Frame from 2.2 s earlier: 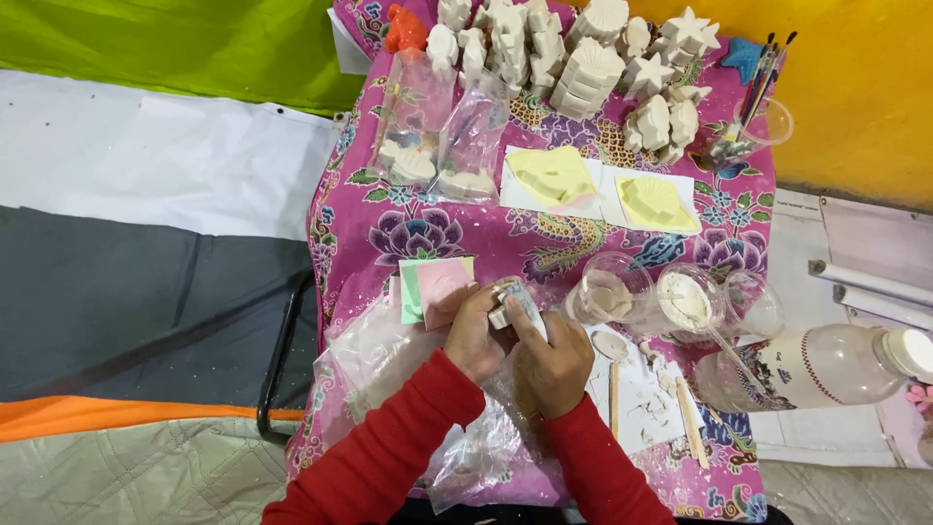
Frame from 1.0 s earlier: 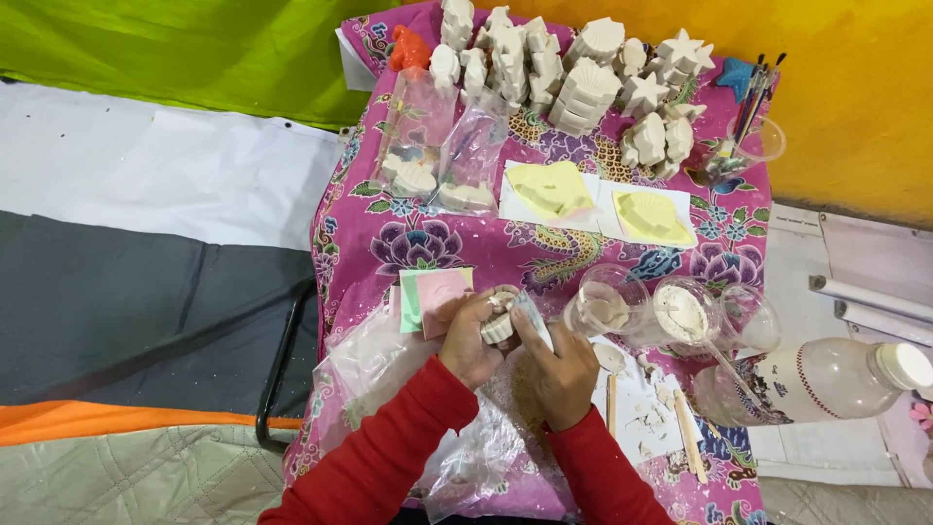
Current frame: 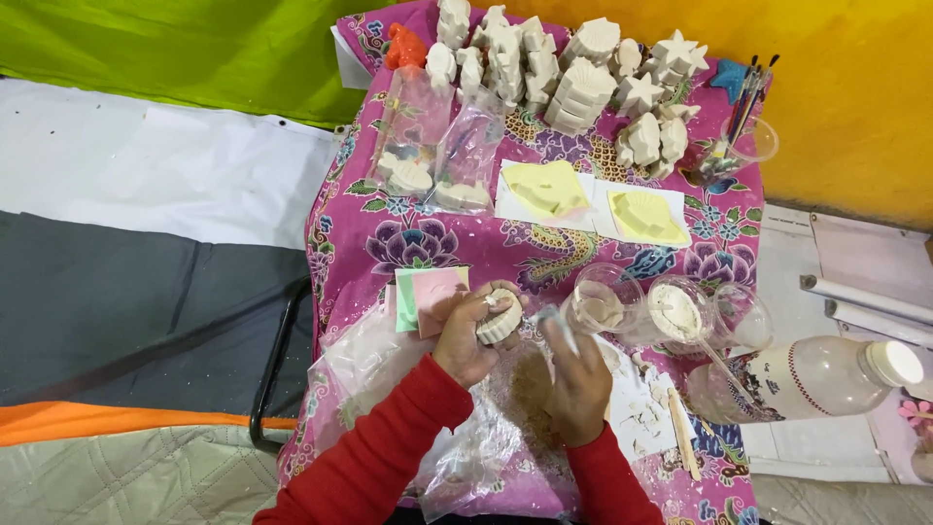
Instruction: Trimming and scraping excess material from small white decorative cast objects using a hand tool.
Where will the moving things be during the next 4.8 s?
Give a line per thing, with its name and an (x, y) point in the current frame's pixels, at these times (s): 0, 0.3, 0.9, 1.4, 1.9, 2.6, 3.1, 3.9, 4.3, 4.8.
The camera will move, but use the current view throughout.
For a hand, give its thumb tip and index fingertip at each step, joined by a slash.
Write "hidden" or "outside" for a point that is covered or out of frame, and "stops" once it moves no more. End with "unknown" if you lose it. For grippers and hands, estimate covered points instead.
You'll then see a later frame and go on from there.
small folded gray sandpaper: (555, 325) (557, 301) (550, 324) (539, 327) (544, 337) (544, 324) (537, 328) (537, 333) (544, 328) (540, 335)
left hand: (508, 305)/(513, 293) (510, 298)/(523, 281) (513, 293)/(529, 285) (515, 289)/(529, 278) (516, 293)/(530, 284) (518, 300)/(524, 296) (519, 294)/(520, 296) (503, 288)/(501, 300) stops
right hand: (556, 346)/(554, 325) (564, 330)/(558, 303) (532, 318)/(551, 306) (524, 322)/(550, 317) (528, 326)/(545, 326) (533, 326)/(548, 314) (526, 319)/(539, 311) (530, 333)/(542, 326) (536, 324)/(553, 320) (526, 331)/(543, 331)

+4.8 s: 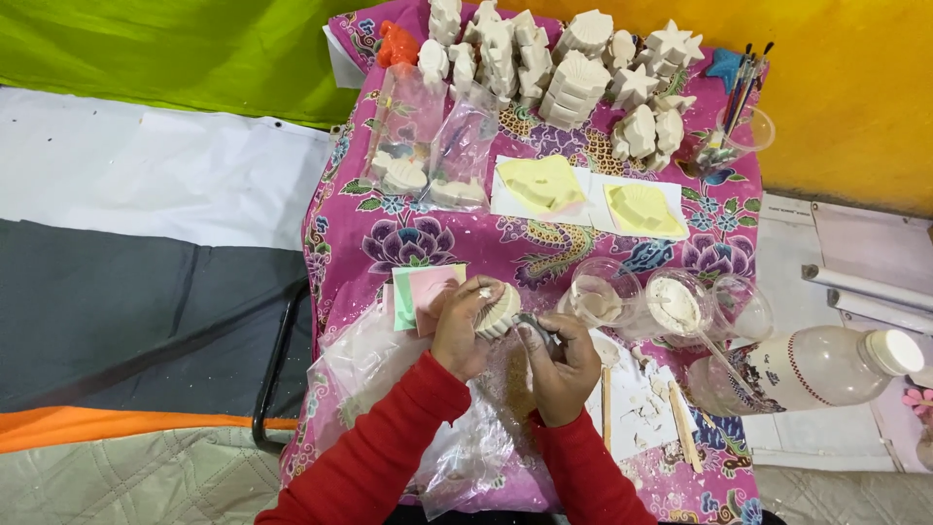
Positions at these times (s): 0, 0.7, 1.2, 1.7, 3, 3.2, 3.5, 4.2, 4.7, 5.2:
white plaster seashell cast: (497, 311) (504, 319) (513, 327) (509, 326) (503, 298) (507, 306) (505, 318) (510, 331) (510, 329) (511, 323)
small folded gray sandpaper: (538, 328) (537, 323) (551, 313) (543, 308) (534, 317) (535, 315) (535, 327) (536, 324) (529, 308) (527, 322)
left hand: (499, 286)/(501, 289) (509, 296)/(513, 298) (522, 306)/(522, 308) (519, 303)/(522, 306) (502, 284)/(501, 268) (512, 290)/(517, 285) (515, 302)/(520, 295) (519, 299)/(520, 313) (515, 293)/(517, 303) (515, 286)/(521, 295)
right hand: (524, 325)/(541, 324) (524, 319)/(537, 314) (550, 308)/(562, 302) (535, 299)/(546, 291) (519, 320)/(546, 303) (524, 317)/(547, 300) (526, 331)/(538, 316) (530, 324)/(542, 318) (528, 303)/(531, 301) (530, 322)/(535, 315)

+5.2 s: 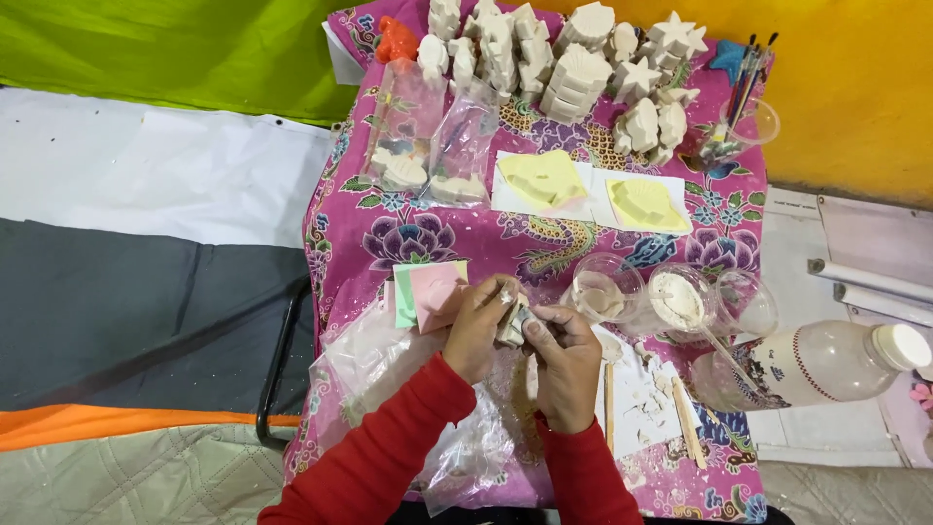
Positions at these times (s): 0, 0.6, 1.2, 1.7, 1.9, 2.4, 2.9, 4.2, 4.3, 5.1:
white plaster seashell cast: (512, 319) (516, 334) (509, 328) (504, 312) (504, 303) (510, 296) (505, 300) (505, 304) (506, 301) (503, 289)
small folded gray sandpaper: (528, 318) (532, 310) (528, 325) (536, 319) (527, 307) (535, 294) (542, 281) (552, 305) (554, 308) (505, 296)
left hand: (515, 282)/(522, 292) (518, 291)/(525, 304) (515, 290)/(525, 302) (515, 289)/(514, 284) (483, 271)/(526, 266) (491, 268)/(521, 258) (506, 279)/(518, 258) (487, 272)/(519, 266) (489, 276)/(517, 265) (488, 275)/(511, 253)
right hand: (531, 318)/(536, 311) (532, 303)/(543, 300) (524, 323)/(531, 321) (541, 322)/(549, 312) (523, 314)/(533, 301) (558, 320)/(558, 295) (557, 292)/(565, 270) (550, 310)/(562, 291) (553, 308)/(557, 305) (508, 329)/(490, 310)

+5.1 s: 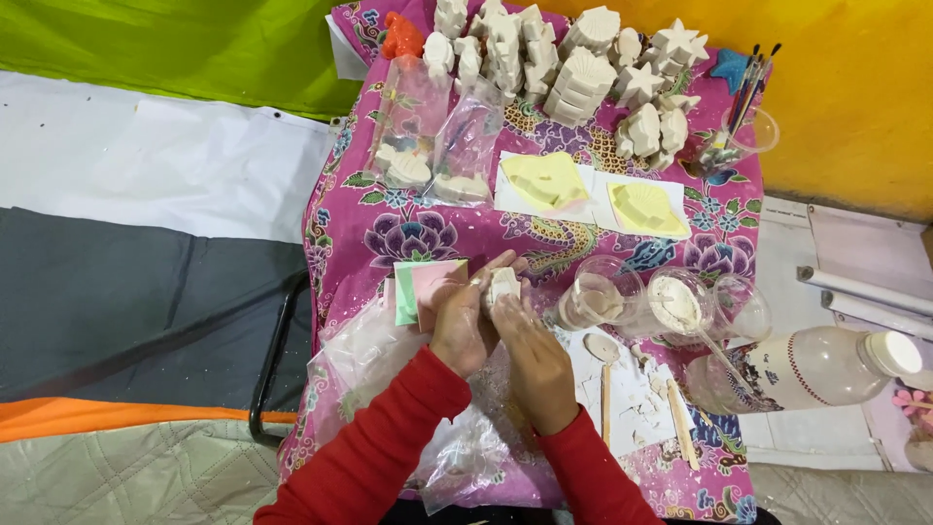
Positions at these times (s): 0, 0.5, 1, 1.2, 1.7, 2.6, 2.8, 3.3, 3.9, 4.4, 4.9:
right hand: (508, 328)/(491, 310) (525, 331)/(508, 310) (518, 326)/(494, 306) (514, 338)/(495, 314) (518, 332)/(496, 313) (534, 336)/(506, 302) (525, 348)/(499, 321) (527, 350)/(496, 320) (524, 345)/(495, 322) (508, 316)/(493, 293) (503, 331)/(486, 310)

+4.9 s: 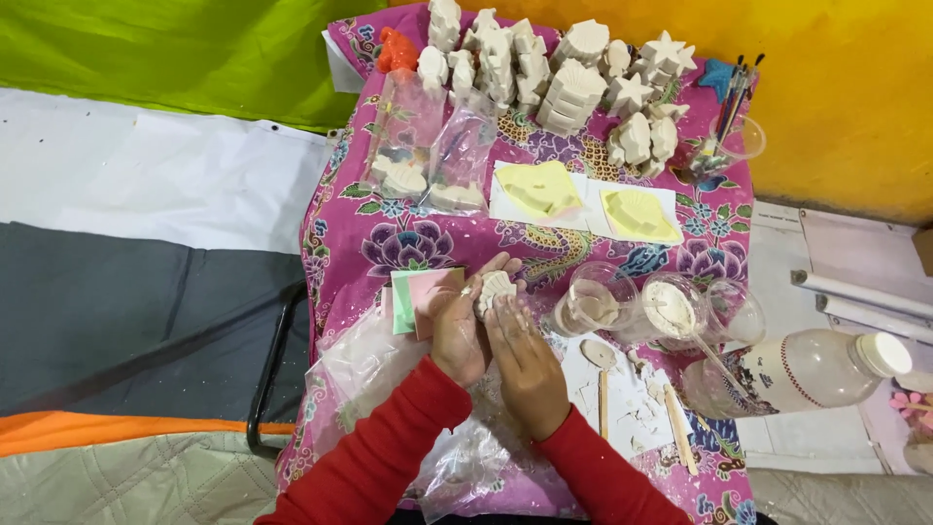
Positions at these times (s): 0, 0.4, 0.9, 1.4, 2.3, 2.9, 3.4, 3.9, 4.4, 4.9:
left hand: (478, 279)/(502, 256) (477, 278)/(501, 254) (480, 279)/(511, 261) (478, 287)/(503, 263) (476, 281)/(498, 258) (473, 276)/(498, 256) (479, 278)/(508, 259) (470, 269)/(499, 261) (493, 280)/(507, 291) (476, 277)/(516, 280)
right hand: (501, 337)/(484, 317) (502, 312)/(484, 288) (531, 341)/(501, 324) (495, 322)/(473, 298) (501, 315)/(487, 292) (477, 348)/(469, 322) (504, 310)/(486, 289) (497, 373)/(488, 342) (529, 357)/(530, 317) (505, 349)/(499, 315)

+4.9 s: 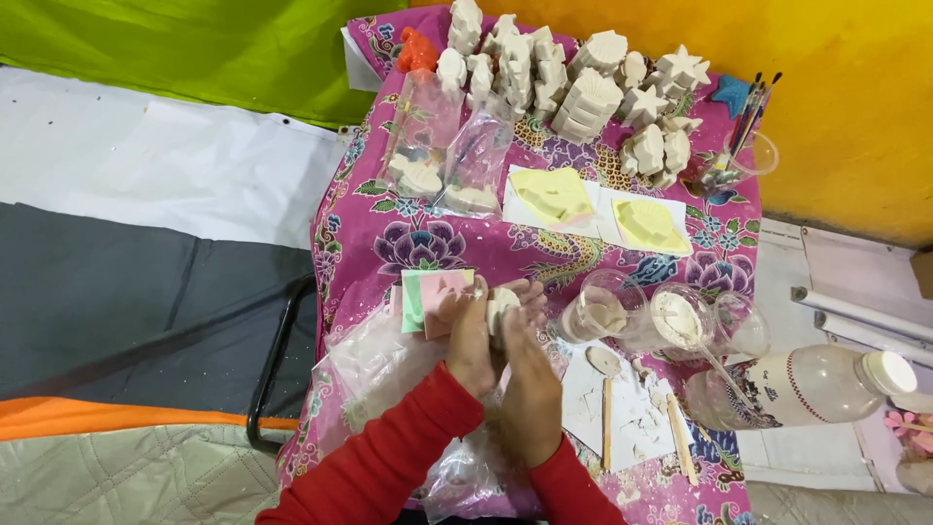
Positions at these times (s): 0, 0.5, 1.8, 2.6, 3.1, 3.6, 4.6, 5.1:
left hand: (488, 280)/(527, 285) (490, 281)/(513, 280) (478, 281)/(505, 277) (490, 281)/(521, 277) (491, 287)/(520, 287) (494, 284)/(526, 284) (480, 280)/(506, 269) (489, 287)/(498, 276)
right hand: (514, 354)/(510, 319) (493, 365)/(490, 331) (489, 360)/(486, 335) (493, 339)/(477, 312) (502, 385)/(487, 365) (501, 334)/(491, 314) (542, 359)/(519, 336) (520, 322)/(492, 296)

